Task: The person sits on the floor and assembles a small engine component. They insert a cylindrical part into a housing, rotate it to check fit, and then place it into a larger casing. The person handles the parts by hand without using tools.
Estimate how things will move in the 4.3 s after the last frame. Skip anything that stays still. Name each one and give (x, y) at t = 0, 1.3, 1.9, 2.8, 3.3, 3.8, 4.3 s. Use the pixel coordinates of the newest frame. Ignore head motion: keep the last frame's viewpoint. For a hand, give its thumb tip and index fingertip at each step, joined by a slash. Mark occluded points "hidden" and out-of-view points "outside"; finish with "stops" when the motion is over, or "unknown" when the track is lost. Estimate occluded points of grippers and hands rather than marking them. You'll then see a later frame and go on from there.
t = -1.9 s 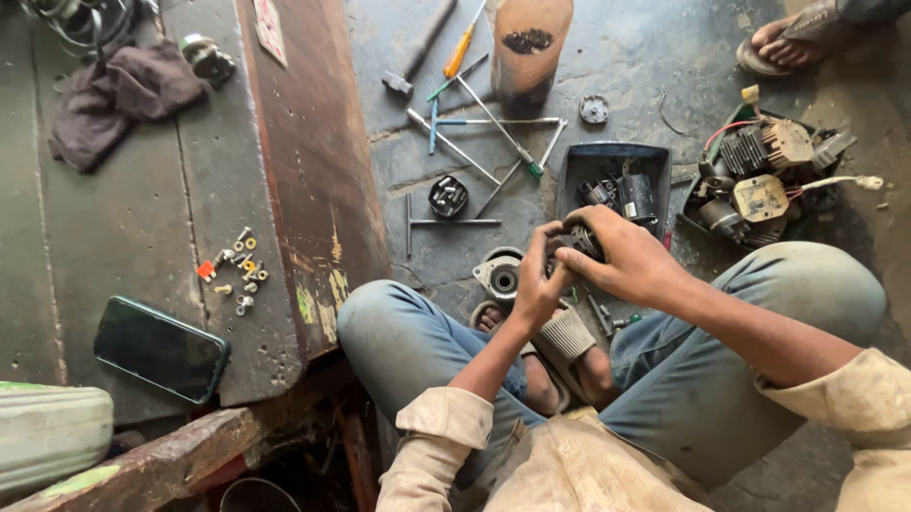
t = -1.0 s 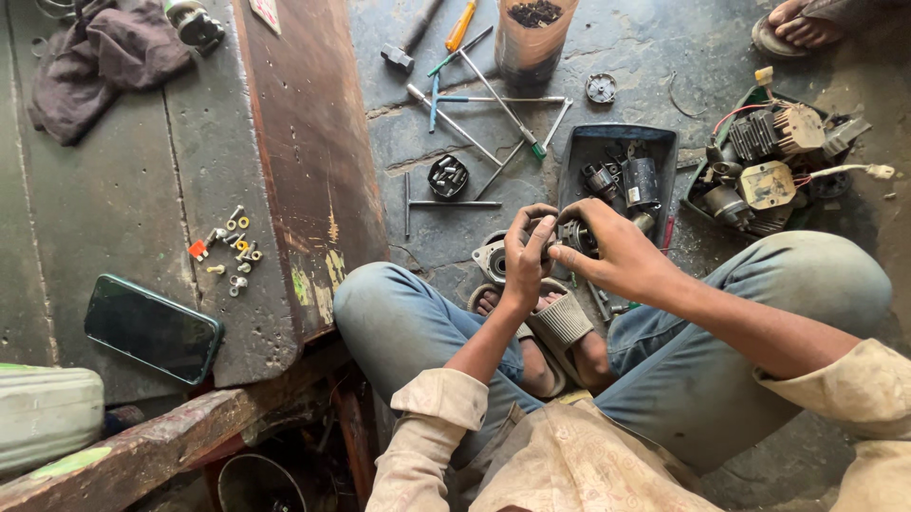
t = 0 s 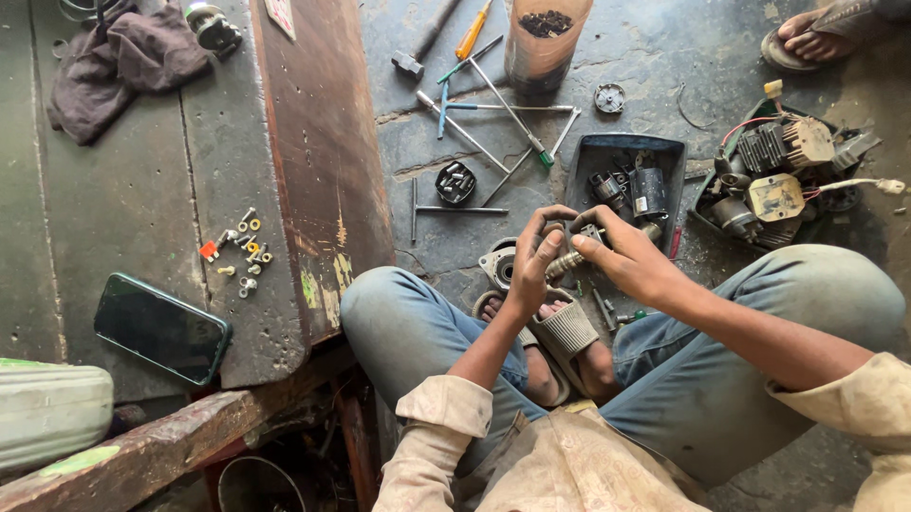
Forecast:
splined shaft with gear hub: (582, 247) (584, 248) (585, 248) (587, 248) (586, 248) (587, 247) (602, 225)
cylindrical pinion sleeve: (551, 269) hidden hidden hidden hidden (552, 271) (538, 237)
left hand: (557, 233)/(570, 216) (562, 230)/(574, 216) (560, 231)/(574, 218) (560, 229)/(575, 216) (560, 231)/(573, 217) (557, 218)/(576, 214) (550, 207)/(553, 206)
right hand: (577, 240)/(576, 233) (574, 243)/(578, 234) (573, 247)/(577, 234) (570, 252)/(579, 232) (570, 251)/(579, 231) (572, 252)/(582, 227) (587, 229)/(602, 212)

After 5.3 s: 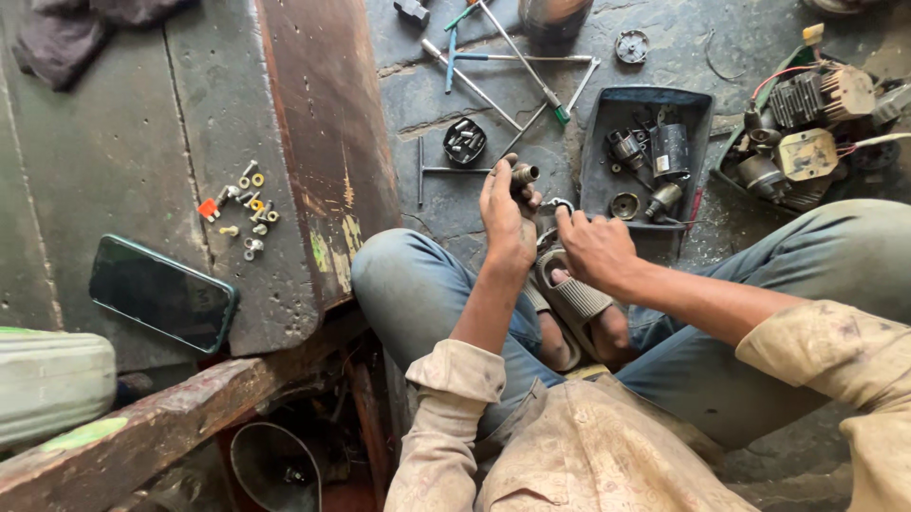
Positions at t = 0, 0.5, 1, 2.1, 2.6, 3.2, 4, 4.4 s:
aluminium starter housing: (551, 228) (554, 235) (639, 139) (586, 173) (586, 173) (583, 176) (568, 187) (557, 194)
splined shaft with gear hub: (564, 209) (611, 191) (672, 167) (662, 206) (662, 206) (652, 210) (620, 225) (609, 234)
cylindrical pinion sleeve: (522, 176) (526, 180) (520, 180) (562, 184) (561, 183) (562, 186) (550, 196) (540, 198)
left hand: (496, 151)/(511, 146) (502, 154)/(523, 152) (498, 158)/(520, 148) (526, 161)/(552, 146) (525, 164)/(552, 151) (522, 161)/(561, 145) (502, 172)/(549, 166) (495, 177)/(542, 169)
right hand: (544, 273)/(557, 204) (560, 240)/(540, 201) (653, 176)/(683, 124) (621, 212)/(637, 153) (621, 213)/(637, 155) (612, 216)/(628, 161) (587, 235)/(605, 181) (575, 247)/(595, 185)

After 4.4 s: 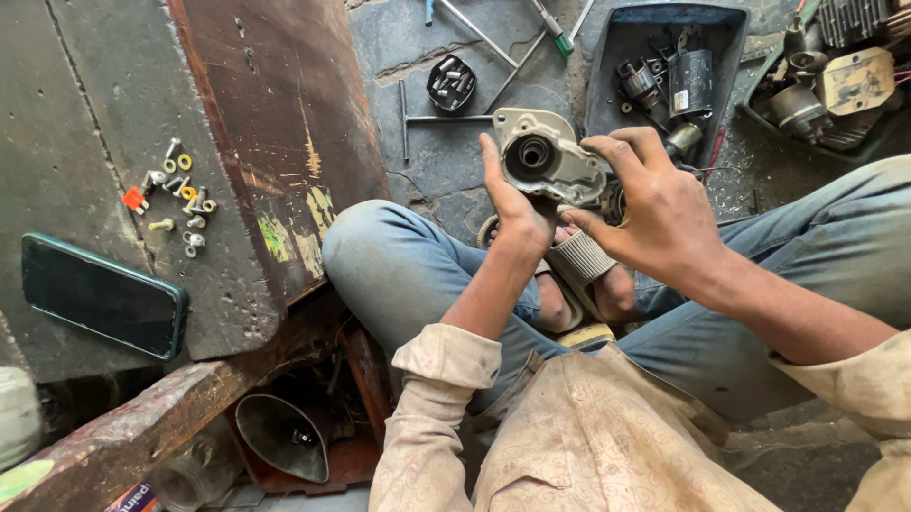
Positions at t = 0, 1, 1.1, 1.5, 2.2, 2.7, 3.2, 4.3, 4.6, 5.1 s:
aluminium starter housing: (548, 156) (565, 138) (567, 140) (567, 143) (577, 138) (537, 123) (535, 124) (534, 128) (532, 127) (527, 130)
splined shaft with gear hub: (609, 202) (655, 163) (657, 163) (671, 162) (672, 179) (631, 211) (643, 208) (644, 199) (650, 197) (667, 169)
cylindrical pinion sleeve: (532, 155) (549, 136) (552, 138) (555, 138) (566, 139) (524, 125) (522, 127) (521, 130) (518, 128) (512, 131)
left hand: (480, 133)/(534, 120) (554, 135)/(555, 125) (556, 143)/(553, 130) (553, 142)/(562, 131) (540, 125)/(572, 118) (503, 116)/(505, 106) (502, 120)/(503, 108) (497, 121)/(503, 113) (497, 121)/(498, 110) (489, 121)/(494, 108)
right hand: (570, 217)/(593, 144) (654, 125)/(641, 132) (660, 125)/(643, 132) (715, 86)/(648, 135) (717, 87)/(623, 124) (635, 157)/(616, 132) (657, 128)/(609, 144) (657, 125)/(613, 137) (660, 122)/(611, 143) (708, 93)/(648, 124)

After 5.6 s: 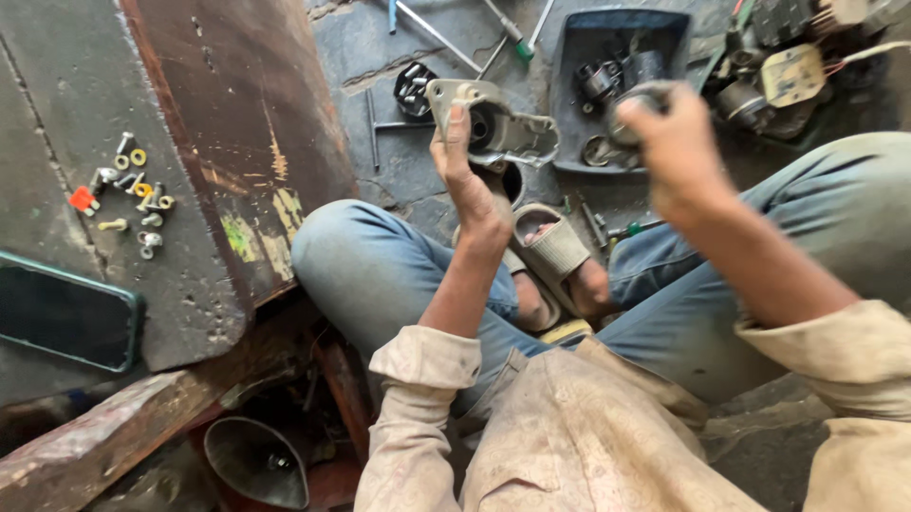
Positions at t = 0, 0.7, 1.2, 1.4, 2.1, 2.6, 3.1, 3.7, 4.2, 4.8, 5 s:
aluminium starter housing: (494, 127) (502, 136) (508, 138) (507, 139) (542, 156) (543, 149) (550, 137) (552, 133) (555, 135) (546, 133) (545, 131)
splined shaft with gear hub: (636, 114) (525, 226) (536, 217) (540, 214) (557, 202) stops
cylindrical pinion sleeve: (478, 129) (486, 135) (491, 137) (490, 139) (525, 151) (522, 143) (534, 133) hidden hidden hidden hidden
dark round clutch gear: hidden hidden hidden hidden (598, 48) outside (607, 84) (550, 130) (551, 132) (544, 136) (544, 132)
left hand: (454, 116)/(450, 102) (460, 109)/(479, 101) (469, 109)/(486, 103) (472, 116)/(484, 114) (512, 120)/(531, 123) (506, 112)/(526, 113) (514, 110)/(542, 107) (527, 115)/(549, 112) (526, 114)/(551, 114) (523, 112)/(547, 115) (521, 114)/(541, 116)
right hand: (615, 92)/(627, 75) (523, 235)/(526, 213) (539, 173)/(562, 169) (548, 126)/(569, 129) (558, 70)/(560, 35) (505, 17)/outside (621, 96)/(612, 54) (580, 148)/(552, 113) (575, 146)/(554, 124) (568, 151)/(551, 135) (563, 146)/(550, 125)

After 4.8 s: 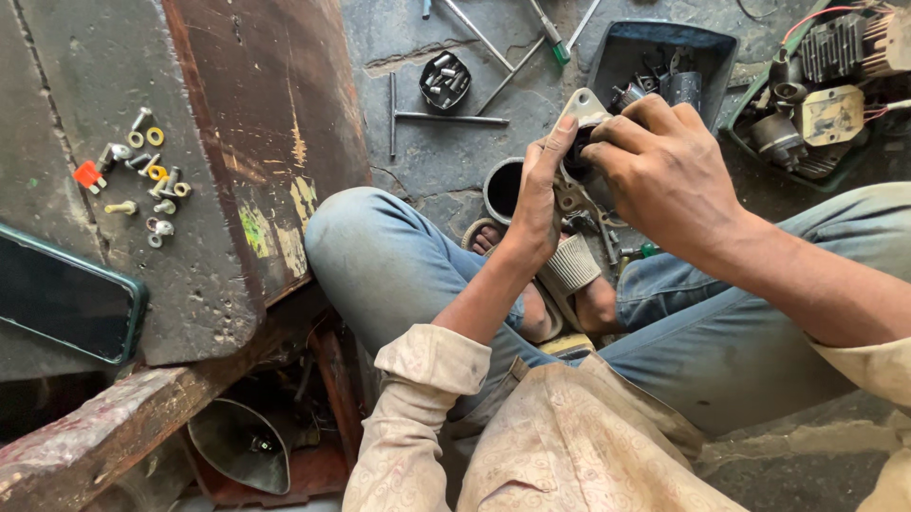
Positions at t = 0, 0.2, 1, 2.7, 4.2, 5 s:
aluminium starter housing: (581, 146) (579, 144) (524, 188) (545, 179) (569, 181) (569, 175)
cylindrical pinion sleeve: hidden hidden (509, 185) (532, 176) hidden (558, 167)
dark round clutch gear: (582, 152) (583, 148) (601, 173) hidden (564, 174) (602, 160)
left hand: (561, 123)/(582, 127) (559, 125)/(576, 127) (482, 167)/(504, 163) (502, 142)/(534, 133) (533, 158)/(562, 151) (548, 171)/(555, 158)
right hand: (605, 172)/(589, 153) (600, 166)/(591, 142) (556, 189)/(574, 160) unknown

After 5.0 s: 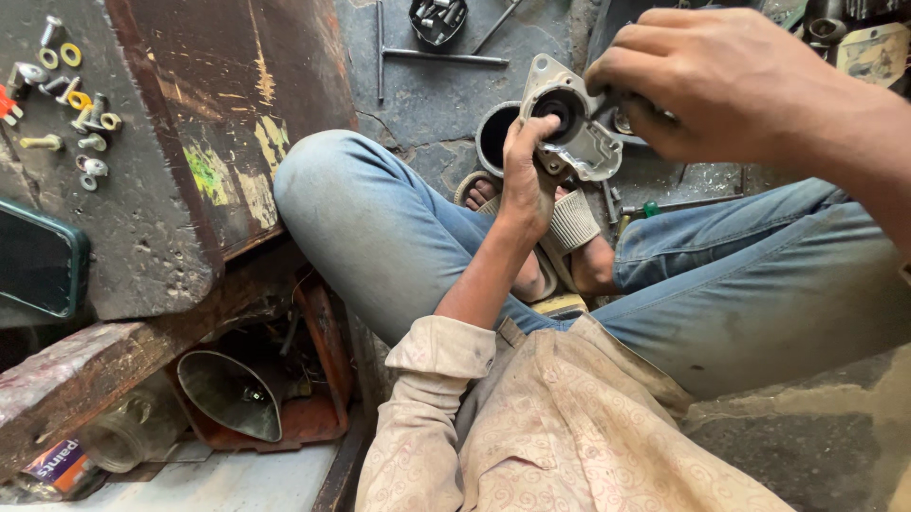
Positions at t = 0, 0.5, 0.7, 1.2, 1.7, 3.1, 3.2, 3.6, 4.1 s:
aluminium starter housing: (568, 122) (571, 125) (570, 124) (576, 117) (585, 117) (563, 111) (563, 111) (561, 110) (557, 104)
dark round clutch gear: (604, 102) (605, 111) (601, 110) hidden hidden (562, 111) stops
left hand: (545, 117)/(554, 103) (557, 120)/(555, 101) (559, 124)/(554, 102) (563, 133)/(568, 107) (575, 142)/(562, 92) (520, 104)/(544, 88) (521, 103)/(543, 88) (523, 103)/(542, 88) (530, 104)/(546, 89)
right hand: (632, 113)/(605, 79) (630, 122)/(609, 87) (630, 120)/(606, 91) (636, 159)/(583, 120) (639, 177)/(596, 119) (611, 136)/(570, 96) (616, 138)/(576, 97) (626, 137)/(574, 104) (608, 145)/(577, 118)

